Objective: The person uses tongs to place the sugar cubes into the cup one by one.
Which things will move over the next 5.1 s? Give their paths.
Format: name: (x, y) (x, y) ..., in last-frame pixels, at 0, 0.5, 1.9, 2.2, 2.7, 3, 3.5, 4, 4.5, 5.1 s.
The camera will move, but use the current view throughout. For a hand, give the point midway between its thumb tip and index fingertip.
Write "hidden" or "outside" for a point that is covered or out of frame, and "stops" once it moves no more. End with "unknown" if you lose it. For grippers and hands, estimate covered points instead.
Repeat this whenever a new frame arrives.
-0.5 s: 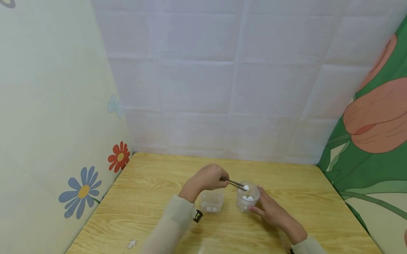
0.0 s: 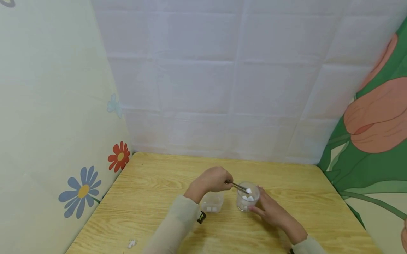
metal tongs: (238, 186) (239, 189) (233, 183) (227, 180) (214, 183) (209, 184) (203, 190) (202, 193) stops
left hand: (233, 189) (234, 191) (227, 185) (222, 184) (208, 185) (203, 186) (195, 190) (195, 193) stops

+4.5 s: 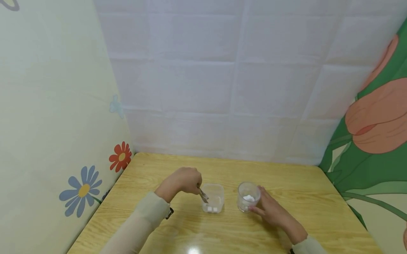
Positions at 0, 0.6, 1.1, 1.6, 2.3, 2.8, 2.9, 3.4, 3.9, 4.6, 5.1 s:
metal tongs: (202, 194) (203, 195) (204, 196) (204, 197) (204, 195) (205, 190) (205, 189) (204, 185) (213, 183) (222, 181) (229, 181)
white sugar cube: (205, 205) (205, 205) (205, 205) (205, 205) (206, 202) (210, 196) (210, 194) (213, 190) (224, 187) (234, 185) (241, 185)
left hand: (197, 194) (198, 193) (202, 198) (203, 199) (202, 195) (200, 190) (198, 189) (198, 186) (208, 186) (217, 184) (225, 184)

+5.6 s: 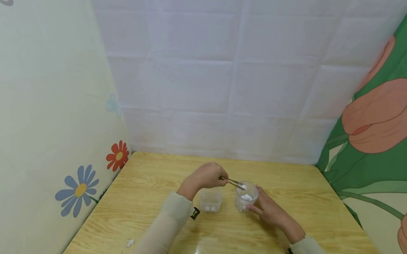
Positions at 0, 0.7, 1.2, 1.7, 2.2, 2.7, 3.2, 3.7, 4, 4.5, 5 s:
metal tongs: (232, 182) (237, 187) (238, 189) (238, 189) (236, 186) (220, 182) (205, 186) (201, 191) (201, 196) (202, 198) (203, 199)
left hand: (229, 186) (232, 191) (231, 191) (231, 190) (230, 188) (213, 184) (198, 188) (195, 193) (195, 196) (197, 197) (199, 197)

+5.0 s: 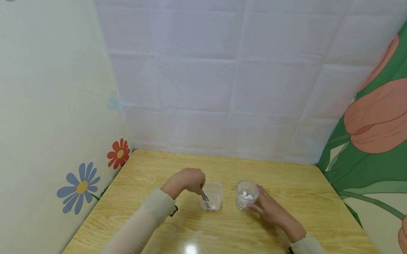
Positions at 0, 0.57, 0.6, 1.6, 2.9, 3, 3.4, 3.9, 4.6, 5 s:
metal tongs: (204, 197) (204, 197) (204, 197) (204, 183) (218, 177) (220, 177) (226, 178) (233, 182) (237, 188) (237, 186)
white sugar cube: (209, 206) (208, 204) (209, 204) (214, 188) (231, 181) (233, 182) (238, 183) (244, 187) (247, 193) hidden
left hand: (200, 195) (200, 197) (200, 197) (198, 185) (213, 181) (214, 180) (222, 181) (229, 185) (233, 190) (232, 189)

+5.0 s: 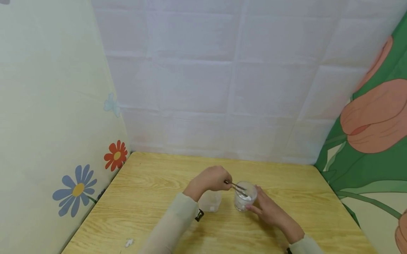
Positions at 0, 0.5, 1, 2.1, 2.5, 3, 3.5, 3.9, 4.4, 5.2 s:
metal tongs: (236, 187) (227, 182) (209, 184) (207, 197) (207, 200) (206, 196) (201, 184) (211, 179) (226, 182) (236, 189)
white sugar cube: (212, 209) (212, 209) (212, 209) (212, 209) (212, 209) (212, 203) (211, 189) (223, 183) (238, 186) (245, 194)
left hand: (231, 190) (222, 185) (202, 184) (201, 195) (202, 197) (202, 195) (196, 185) (206, 181) (221, 184) (230, 190)

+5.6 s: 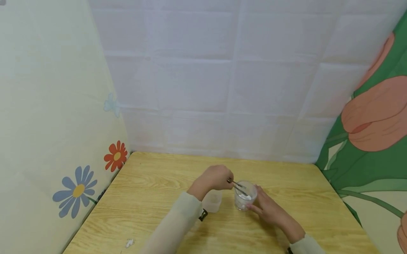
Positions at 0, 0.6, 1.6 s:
metal tongs: (238, 186) (209, 167) hidden
left hand: (231, 187) (202, 177) unknown

